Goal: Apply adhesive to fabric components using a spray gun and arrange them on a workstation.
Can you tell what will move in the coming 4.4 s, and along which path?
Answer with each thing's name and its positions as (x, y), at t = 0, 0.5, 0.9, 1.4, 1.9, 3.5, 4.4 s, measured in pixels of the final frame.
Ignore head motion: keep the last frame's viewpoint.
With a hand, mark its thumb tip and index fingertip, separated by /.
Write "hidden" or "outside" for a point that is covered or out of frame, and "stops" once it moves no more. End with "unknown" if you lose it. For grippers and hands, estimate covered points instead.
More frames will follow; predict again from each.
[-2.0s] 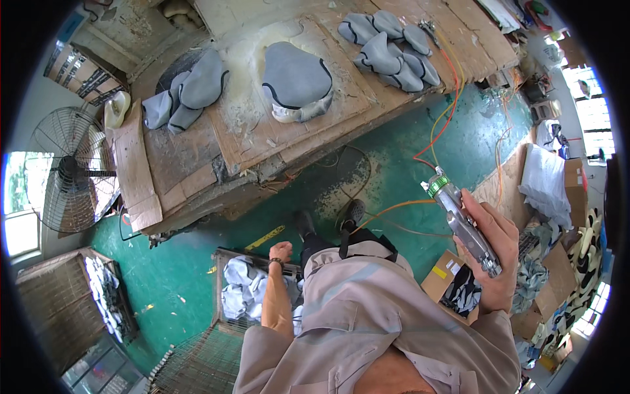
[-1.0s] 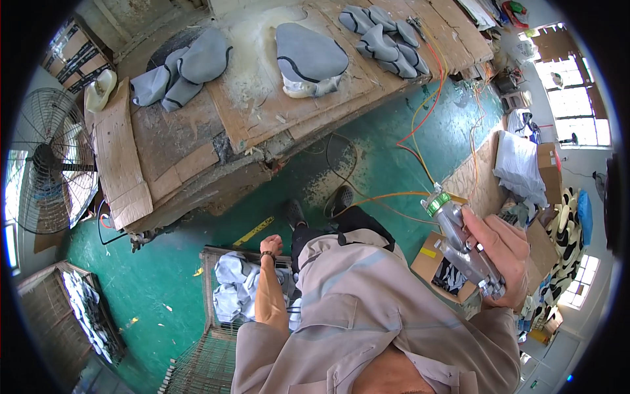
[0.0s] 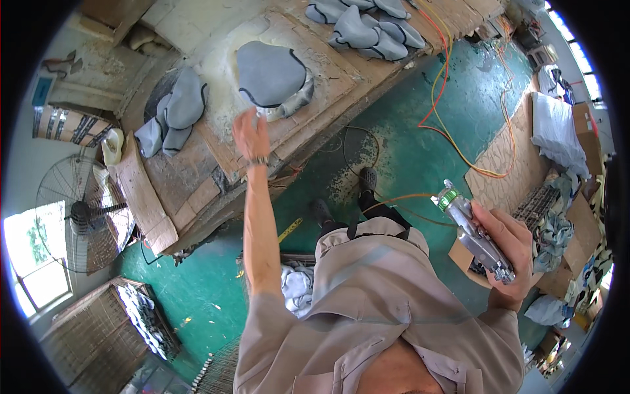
metal spray gun with green collar: (472, 232) (536, 189) (469, 232) (487, 206) (511, 152) (510, 148) (526, 121)
left hand: (267, 117)/(258, 109) (269, 90)/(260, 82) (264, 86)/(257, 80) (262, 88)/(255, 81) (260, 110)/(248, 98) (311, 228)/(311, 227) (265, 102)/(259, 93)
right hand: (476, 252)/(482, 199) (533, 191)/(549, 141) (468, 238)/(471, 192) (487, 228)/(487, 178) (514, 169)/(509, 121) (507, 163)/(503, 111) (528, 138)/(518, 98)

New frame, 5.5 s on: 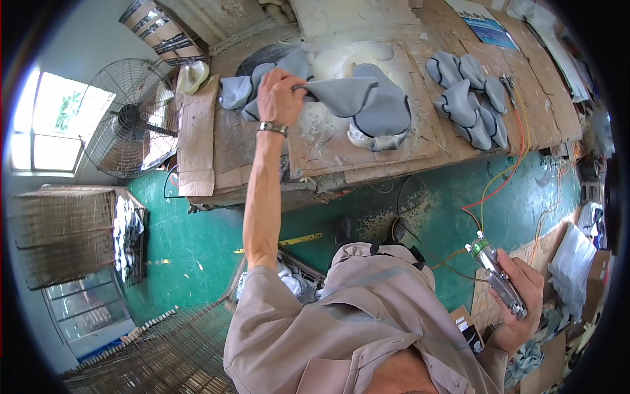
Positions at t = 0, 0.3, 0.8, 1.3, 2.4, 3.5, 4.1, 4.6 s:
metal spray gun with green collar: (496, 276) (478, 261) (468, 254) (488, 262) (389, 308) (446, 331) (526, 276) (541, 239)
gray fabric piece with black trim: (343, 96) (252, 106) (228, 158) stops
left hand: (302, 91)/(302, 85) (217, 110)/(216, 105) (224, 189)/(220, 181) (303, 242)/(299, 237) (308, 237)/(309, 235) (318, 241)/(319, 240) (322, 245)/(322, 243) (329, 245)/(327, 242)
right hand: (494, 293)/(504, 252) (473, 278)/(482, 232) (465, 274)/(475, 226) (486, 274)/(495, 232) (387, 317)/(408, 278) (444, 342)/(460, 305) (521, 289)/(536, 252) (536, 252)/(546, 215)

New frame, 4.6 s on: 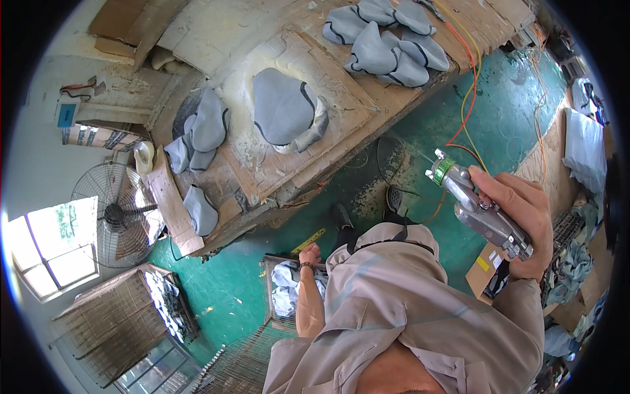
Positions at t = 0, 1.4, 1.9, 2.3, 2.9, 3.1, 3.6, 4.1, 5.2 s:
metal spray gun with green collar: (478, 205) (460, 267) (484, 250) (453, 280) (434, 267) (412, 280) (352, 233) (373, 232) (367, 293)
gray fabric piece with black trim: (283, 105) (283, 105) (281, 103) (286, 100) (214, 171) (223, 182) stops
left hand: (317, 245)/(316, 243) (274, 163)/(265, 156) (273, 134)/(269, 128) (270, 122)/(266, 117) (212, 199)/(207, 193) (223, 215)/(211, 204) (348, 255)/(345, 234) (379, 250)/(373, 233) (318, 254)/(319, 253)
right hand: (479, 223)/(473, 168) (459, 285)/(462, 234) (482, 272)/(494, 215) (456, 297)/(459, 247) (432, 285)/(437, 237) (416, 293)/(413, 245) (353, 239)/(347, 215) (373, 236)/(366, 214) (366, 306)/(371, 263)

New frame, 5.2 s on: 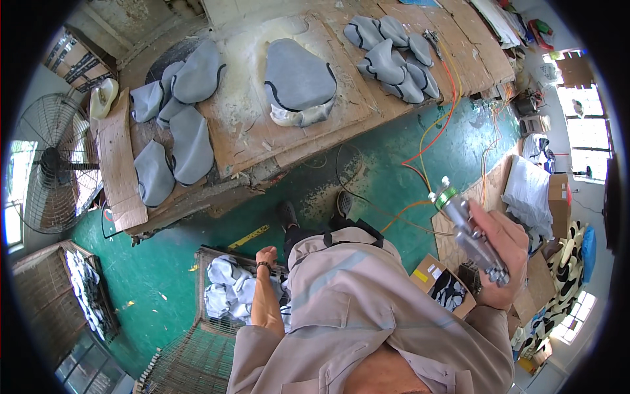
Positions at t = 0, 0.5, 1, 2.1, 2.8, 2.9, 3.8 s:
metal spray gun with green collar: (471, 232) (395, 271) (371, 279) (386, 313) (497, 245) (504, 234) (497, 160)
left hand: (275, 247)/(275, 247) (263, 237)/(262, 239) (258, 242)/(254, 246) (259, 244)/(260, 243) (288, 254)/(286, 253) (293, 256)/(291, 255) (292, 215)/(291, 215)
right hand: (470, 245)/(474, 205) (398, 297)/(403, 232) (385, 305)/(394, 245) (400, 317)/(392, 281) (497, 253)/(502, 222) (502, 246)/(505, 216) (496, 169)/(495, 132)

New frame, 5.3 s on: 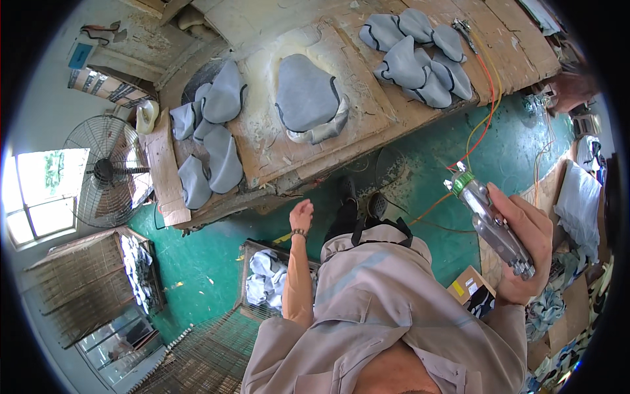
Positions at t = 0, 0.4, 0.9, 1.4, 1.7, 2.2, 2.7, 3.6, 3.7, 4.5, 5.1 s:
metal spray gun with green collar: (490, 221) (490, 239) (507, 239) (453, 245) (386, 235) (274, 187) (252, 118) (255, 129) stops
gray fabric piece with black trim: (306, 93) (306, 93) (301, 91) (288, 102) (216, 145) (182, 224) (208, 278) (240, 283) (244, 282) (309, 311) (322, 318)
left hand: (310, 204)/(310, 201) (279, 178)/(274, 172) (288, 125)/(284, 117) (242, 112)/(239, 108) (180, 167)/(176, 164) (161, 247)/(156, 242) (198, 304)/(195, 302) (239, 308)/(238, 309) (241, 306)/(241, 306) (311, 318)/(317, 319) (327, 321)/(333, 323)
right hand: (497, 235)/(491, 190) (487, 248)/(494, 211) (511, 253)/(514, 209) (449, 260)/(450, 219) (378, 251)/(371, 209) (274, 206)/(266, 157) (251, 127)/(243, 104) (255, 218)/(255, 209) (257, 218)/(257, 209) (246, 336)/(242, 341) (251, 325)/(250, 332)

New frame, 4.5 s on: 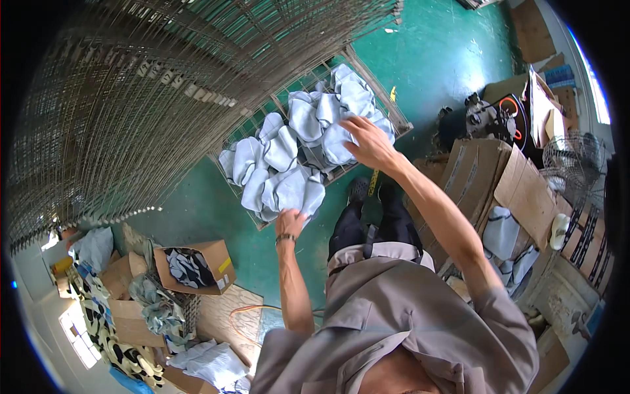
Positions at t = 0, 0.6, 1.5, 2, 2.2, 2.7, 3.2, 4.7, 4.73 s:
gray fabric piece with black trim: (500, 232) (500, 232) (500, 232) (500, 232) (500, 232) (500, 232) (500, 232) (337, 112) (331, 107)
gray fabric piece with black trim: (482, 272) (482, 272) (482, 272) (482, 272) (482, 272) (482, 272) (482, 272) (385, 126) (380, 121)
gray fabric piece with black trim: (310, 199) (307, 249) (349, 88) (351, 72) stops
left hand: (307, 216)/(299, 215) (306, 266)/(298, 265) (352, 99)/(344, 89) (391, 172)/(390, 170) (392, 183)/(390, 179) (473, 243)/(470, 230) (489, 217)/(481, 212) (319, 120)/(314, 119) (312, 115)/(307, 114)
right hand: (349, 143)/(344, 124) (344, 121)/(333, 107) (435, 235)/(436, 232) (415, 237)/(416, 234) (418, 232)/(418, 227) (461, 282)/(459, 280) (464, 264)/(458, 261) (390, 140)/(389, 144) (383, 133)/(382, 136)

